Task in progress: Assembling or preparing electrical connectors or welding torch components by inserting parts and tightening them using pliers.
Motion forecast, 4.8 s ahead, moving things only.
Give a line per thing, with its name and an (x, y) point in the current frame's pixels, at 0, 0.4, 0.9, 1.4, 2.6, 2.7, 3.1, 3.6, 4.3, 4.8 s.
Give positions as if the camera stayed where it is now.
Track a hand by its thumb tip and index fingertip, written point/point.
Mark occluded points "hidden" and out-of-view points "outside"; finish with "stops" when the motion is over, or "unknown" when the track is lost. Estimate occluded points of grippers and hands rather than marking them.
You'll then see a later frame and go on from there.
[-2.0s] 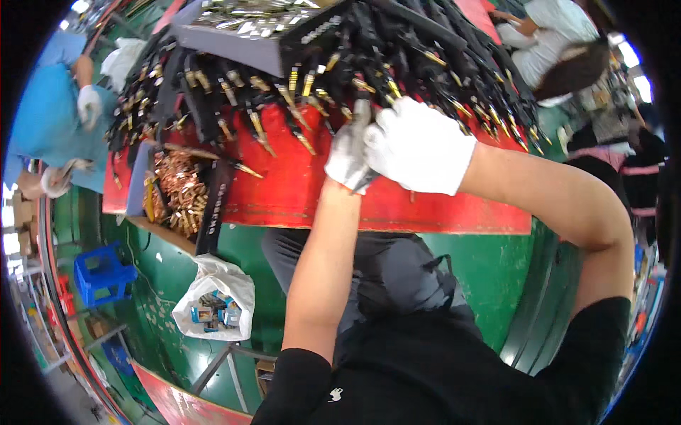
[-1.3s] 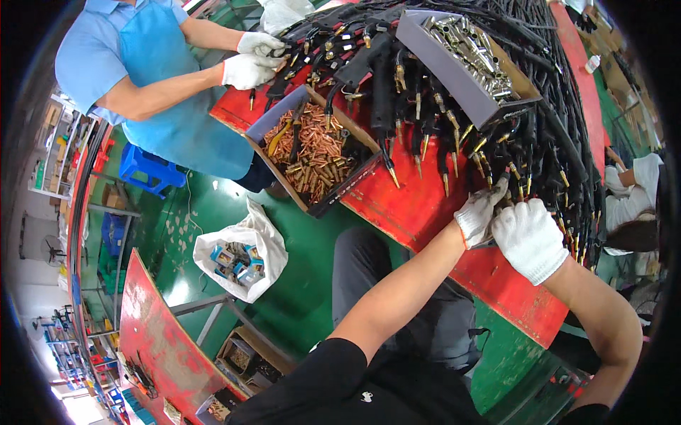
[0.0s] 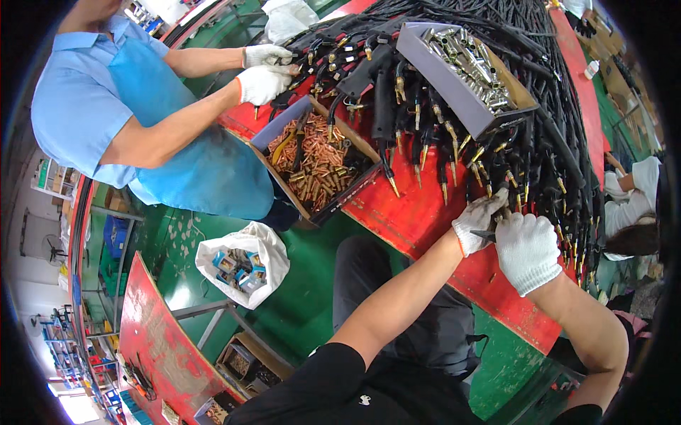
orange-handled needle-nose pliers: (486, 235) (487, 232) (486, 231) (487, 234) (475, 241) (474, 246) (481, 265) (491, 282) (551, 291) (552, 292)
black welding torch with brass tip: (503, 187) (500, 187) (498, 187) (499, 187) (493, 189) (495, 190) (497, 185) (502, 191) (503, 198) (505, 214)
left hand: (499, 222)/(502, 188) (500, 199)/(504, 198) (499, 195)/(502, 200) (503, 217)/(503, 194) (496, 196)/(501, 206) (497, 204)/(499, 205) (494, 186)/(499, 195) (493, 186)/(496, 198) (481, 200)/(491, 211) (465, 213)/(467, 212)
right hand: (506, 236)/(509, 234) (510, 237)/(513, 235) (508, 238)/(513, 234) (507, 238)/(513, 232) (500, 241)/(503, 239) (496, 245)/(500, 243) (502, 266)/(502, 253) (498, 285)/(504, 275) (541, 284)/(548, 278) (542, 287)/(556, 272)

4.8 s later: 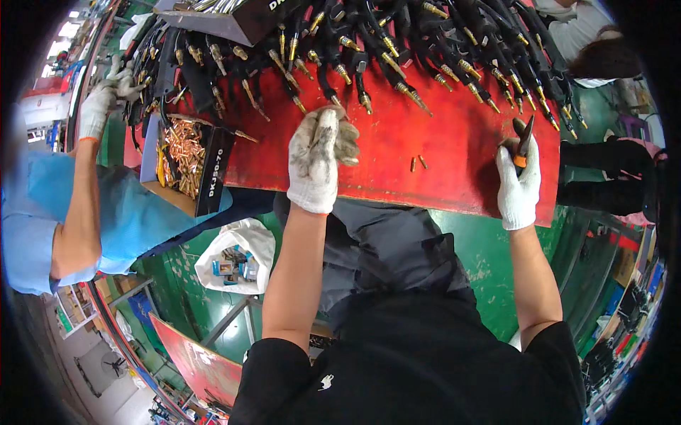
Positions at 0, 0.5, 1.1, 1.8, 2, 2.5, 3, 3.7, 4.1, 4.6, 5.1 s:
orange-handled needle-nose pliers: (521, 152) (465, 144) (421, 144) (423, 111) (399, 107) (388, 93) (382, 89) (404, 75) (401, 74) (429, 63) (474, 45)
black welding torch with brass tip: hidden (382, 57) (382, 60) (379, 34) (377, 35) (372, 32) (371, 35) (382, 31) (383, 28) (381, 34) (394, 38)
left hand: (331, 117)/(344, 111) (377, 58)/(374, 47) (372, 57)/(380, 39) (384, 44)/(373, 21) (386, 45)/(372, 23) (382, 41)/(370, 22) (375, 37)/(366, 21) (390, 38)/(373, 18) (386, 35)/(365, 7) (378, 31)/(367, 17) (385, 44)/(371, 25)
right hand: (504, 150)/(517, 125) (458, 150)/(446, 138) (416, 155)/(400, 152) (414, 114)/(390, 120) (393, 116)/(367, 120) (381, 106)/(352, 107) (371, 101)/(351, 100) (412, 86)/(386, 97) (407, 78)/(388, 93) (432, 80)/(430, 98) (451, 48)/(464, 75)

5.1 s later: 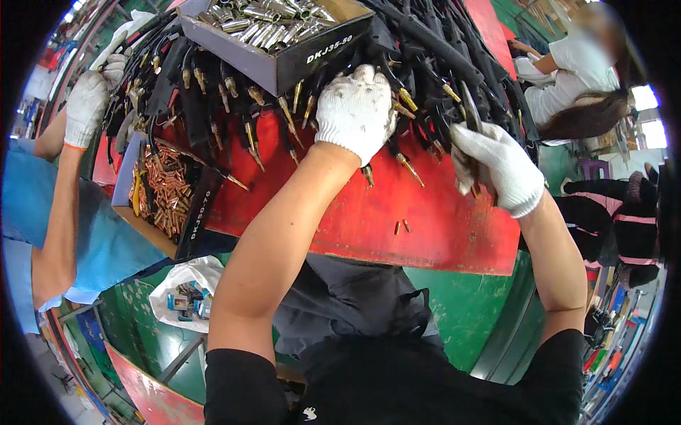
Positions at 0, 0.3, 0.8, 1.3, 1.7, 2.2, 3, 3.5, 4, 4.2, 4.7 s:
orange-handled needle-nose pliers: (473, 130) (440, 152) (416, 105) (414, 116) (410, 119) (408, 114) (411, 120) (408, 123) (405, 131) (406, 127) (402, 134)
black welding torch with brass tip: (395, 105) (394, 106) (393, 117) (384, 102) (380, 106) (379, 100) (384, 106) (382, 111) (381, 118) (381, 116) (379, 122)
right hand: (454, 130)/(458, 154) (423, 112)/(423, 149) (411, 125)/(427, 126) (407, 124)/(431, 129) (406, 125)/(427, 125) (408, 126)/(429, 126) (410, 132)/(430, 134) (410, 131)/(427, 130) (407, 133)/(423, 133) (408, 133)/(422, 130) (404, 135)/(412, 127)

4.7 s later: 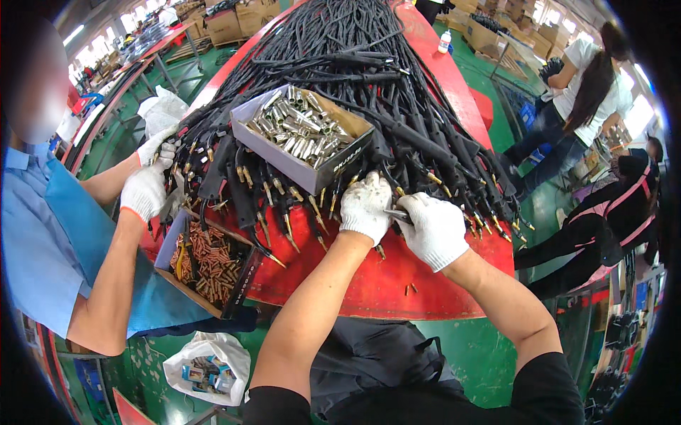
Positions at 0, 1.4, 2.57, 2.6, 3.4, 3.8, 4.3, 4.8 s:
orange-handled needle-nose pliers: (403, 217) (443, 279) (471, 267) (469, 266) (459, 260) (451, 259) (449, 259) (445, 264)
black welding torch with brass tip: (385, 210) (347, 235) stops
left hand: (391, 202)/(380, 191) (337, 272)/(330, 262) (341, 271)/(334, 261) (340, 270)/(333, 261) (323, 200)/(308, 210) (300, 147)/(291, 154) (296, 152)/(294, 157) (264, 162)/(264, 156)
right hand: (405, 217)/(410, 211) (428, 278)/(425, 277) (453, 262)/(463, 253) (452, 262)/(463, 253) (448, 264)/(455, 246) (442, 266)/(448, 247) (440, 264)/(446, 245) (436, 270)/(443, 253)

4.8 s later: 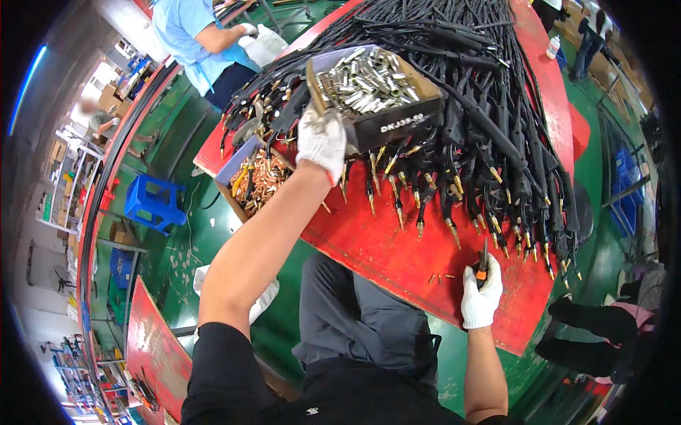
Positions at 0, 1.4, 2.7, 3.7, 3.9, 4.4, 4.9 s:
orange-handled needle-nose pliers: (482, 269) (481, 267) (454, 232) (413, 240) (417, 233) (396, 225) (429, 211)
cardboard box of silver nozzles: (372, 93) (326, 78) (326, 98) stops
black welding torch with brass tip: hidden hidden (389, 162) (406, 174) (410, 170) (413, 170) (412, 165)
left hand: (333, 109)/(335, 104) (286, 93)/(290, 102) (387, 168)/(381, 159) (400, 162)/(406, 164) (399, 163)/(408, 165) (403, 162)/(417, 168) (406, 160)/(414, 163)
right hand: (471, 271)/(485, 256) (469, 268)/(483, 253) (447, 234)/(441, 227) (409, 244)/(399, 241) (411, 235)/(402, 232) (394, 229)/(384, 218) (424, 218)/(411, 214)

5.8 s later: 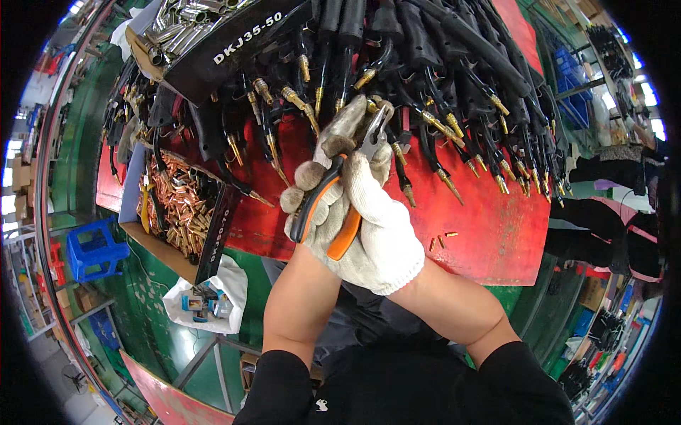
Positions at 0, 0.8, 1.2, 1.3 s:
orange-handled needle-nose pliers: (356, 165) (400, 168) (426, 148) (432, 136)
left hand: (374, 154)/(378, 122) (360, 98)/(381, 102) (363, 98)/(374, 103) (363, 98)/(374, 103)
right hand: (371, 160)/(326, 148) (397, 177)/(386, 180) (421, 172)/(434, 178) (427, 172)/(447, 169)

